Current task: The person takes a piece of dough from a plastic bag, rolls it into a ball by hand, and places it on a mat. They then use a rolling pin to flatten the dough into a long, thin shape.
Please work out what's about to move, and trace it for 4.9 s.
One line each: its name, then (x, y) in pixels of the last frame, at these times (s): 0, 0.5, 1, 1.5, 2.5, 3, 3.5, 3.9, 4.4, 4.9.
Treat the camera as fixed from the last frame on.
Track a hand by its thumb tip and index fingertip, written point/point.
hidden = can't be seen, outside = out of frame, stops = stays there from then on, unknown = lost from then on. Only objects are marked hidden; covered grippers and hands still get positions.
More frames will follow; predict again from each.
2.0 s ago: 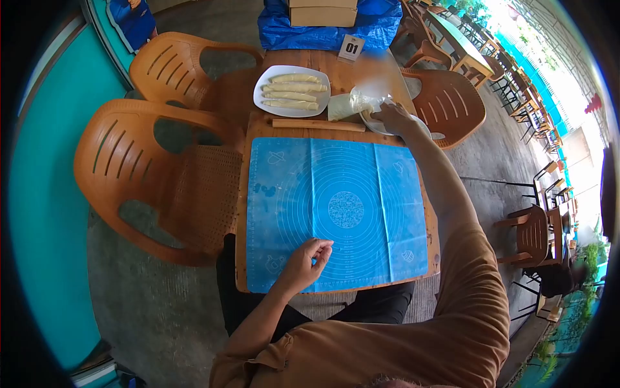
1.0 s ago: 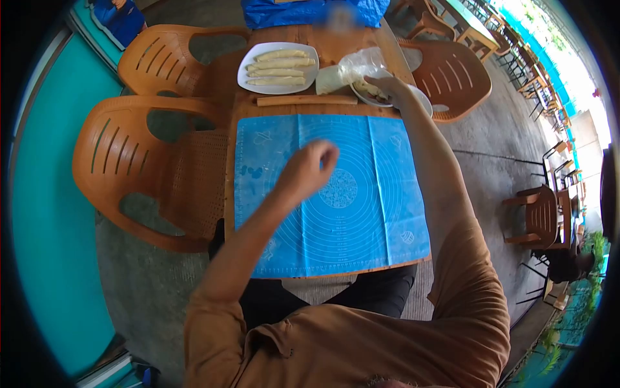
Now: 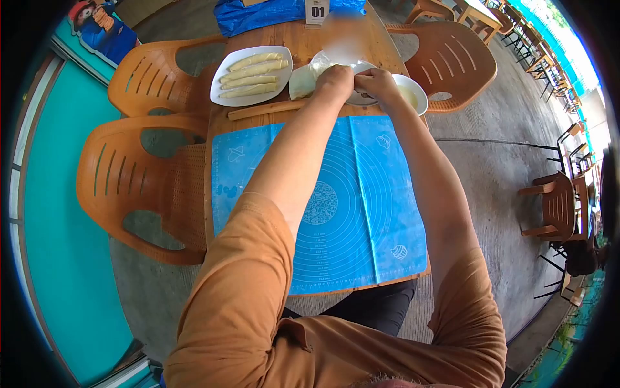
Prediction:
left hand: (346, 79)/(346, 77) (355, 88)/(350, 83) (350, 210)/(396, 197) (206, 306)/(247, 259) (201, 381)/(226, 323) (186, 380)/(224, 324) (183, 382)/(206, 331) outside/(204, 378) (177, 344)/(207, 296) (180, 376)/(218, 332)
right hand: (351, 78)/(355, 81) (408, 72)/(391, 74) (359, 205)/(374, 172) (241, 369)/(226, 331) outside/(220, 373) outside outside outside/(187, 387) outside outside/(192, 368)

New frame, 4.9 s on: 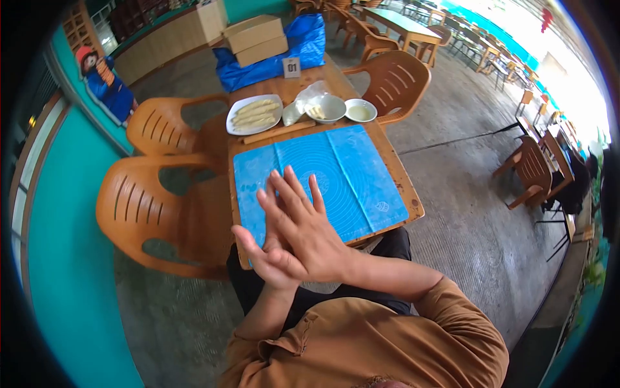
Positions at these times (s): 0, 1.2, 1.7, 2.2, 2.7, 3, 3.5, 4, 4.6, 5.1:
pale piece of dough: hidden (313, 225) (302, 225) (303, 225) (301, 234) (313, 227) (331, 216) (358, 204) (326, 168) (317, 185)
left hand: (240, 223)/(276, 176) (271, 194)/(315, 175) (260, 197)/(303, 175) unknown
right hand: (267, 254)/(261, 187) (314, 163)/(305, 134) (313, 203)/(314, 183) (313, 235)/(309, 223) (304, 257)/(299, 221) (303, 258)/(294, 227) (333, 207)/(328, 204) (361, 196)/(354, 193) (322, 175)/(321, 158) (323, 189)/(322, 173)

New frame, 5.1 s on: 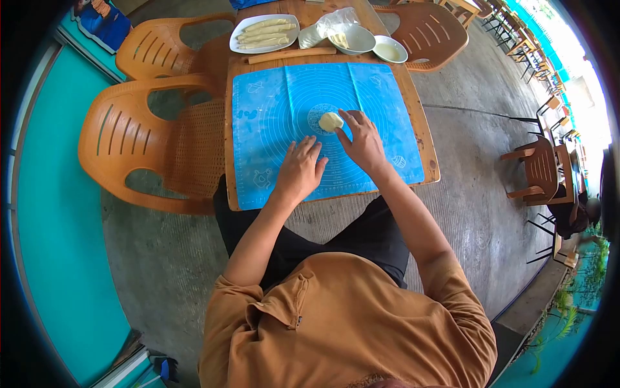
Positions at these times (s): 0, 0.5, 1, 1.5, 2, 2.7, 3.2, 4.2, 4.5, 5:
wooden rolling pin: (292, 53) (292, 53) (292, 53) (292, 53) (287, 53) (301, 67) (331, 114) (327, 109) (327, 104) (325, 99)
left hand: (325, 156)/(317, 141) (323, 154)/(312, 133) (323, 155)/(311, 133) (323, 155)/(311, 133) (323, 156)/(311, 132) (323, 155)/(312, 132) (311, 105)/(303, 93) (304, 89)/(295, 77) (303, 84)/(292, 72) (300, 72)/(289, 59)
right hand: (339, 127)/(340, 109) (329, 123)/(328, 105) (326, 123)/(330, 103) (320, 118)/(324, 102) (304, 57)/(300, 46) (314, 70)/(312, 59) (346, 117)/(343, 106) (333, 95)/(338, 81) (331, 88)/(336, 75) unknown

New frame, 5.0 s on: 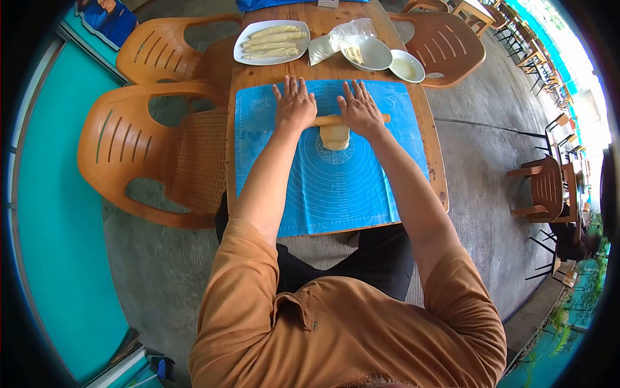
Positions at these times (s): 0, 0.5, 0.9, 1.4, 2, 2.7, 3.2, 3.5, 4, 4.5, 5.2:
wooden rolling pin: (335, 120) (336, 121) (336, 126) (335, 118) (336, 115) (335, 125) (334, 116) (336, 110) (335, 103) (338, 103) (338, 134)
left hand: (310, 90)/(298, 74) (312, 91)/(301, 78) (314, 99)/(301, 86) (309, 85)/(298, 70) (313, 80)/(300, 66) (316, 95)/(301, 81) (313, 85)/(301, 69) (314, 74)/(310, 60) (317, 100)/(316, 91) (316, 106)/(318, 93) (317, 139)/(312, 113)

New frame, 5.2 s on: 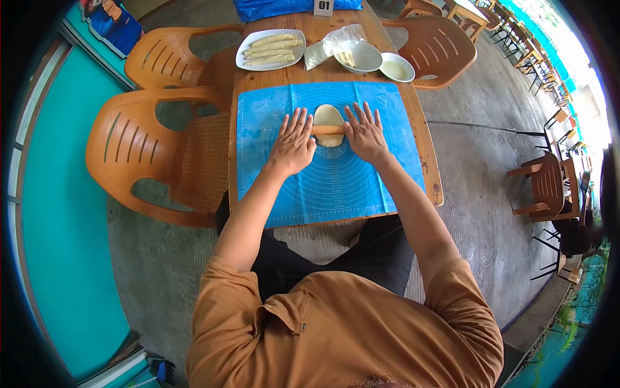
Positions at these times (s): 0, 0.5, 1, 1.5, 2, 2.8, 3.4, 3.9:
wooden rolling pin: (330, 129) (330, 139) (331, 140) (333, 142) (336, 150) (339, 148) (340, 158) (337, 166)
left hand: (312, 135)/(307, 111) (309, 157)/(312, 130) (310, 137)/(310, 122) (320, 120)/(308, 101) (322, 134)/(311, 111) (323, 118)/(318, 110) unknown
right hand: (346, 121)/(348, 104) (350, 135)/(352, 116) unknown

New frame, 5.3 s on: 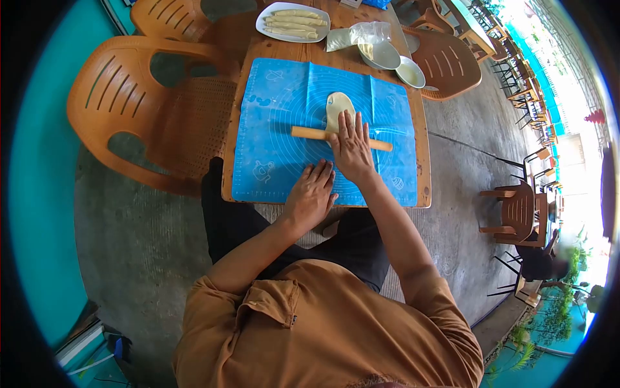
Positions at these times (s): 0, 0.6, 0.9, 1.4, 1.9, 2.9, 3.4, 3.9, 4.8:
wooden rolling pin: (342, 138) (344, 117) (344, 116) (345, 107) (349, 100) (344, 128) (343, 134) (343, 118) (346, 105)
left hand: (335, 192)/(331, 169) (335, 194)/(331, 169) (334, 195)/(330, 170) (335, 195)/(332, 169) (336, 195)/(332, 169) (335, 195)/(332, 169) (330, 139)/(326, 117) (328, 109)/(322, 90) (331, 79)/(325, 60)
right hand: (333, 132)/(344, 111) (335, 93)/(345, 79) (335, 90)/(347, 74) (342, 95)/(350, 80) (356, 77)/(362, 66) (351, 129)/(349, 120) (343, 124)/(354, 107) (347, 93)/(357, 79) (353, 69)/(357, 68)

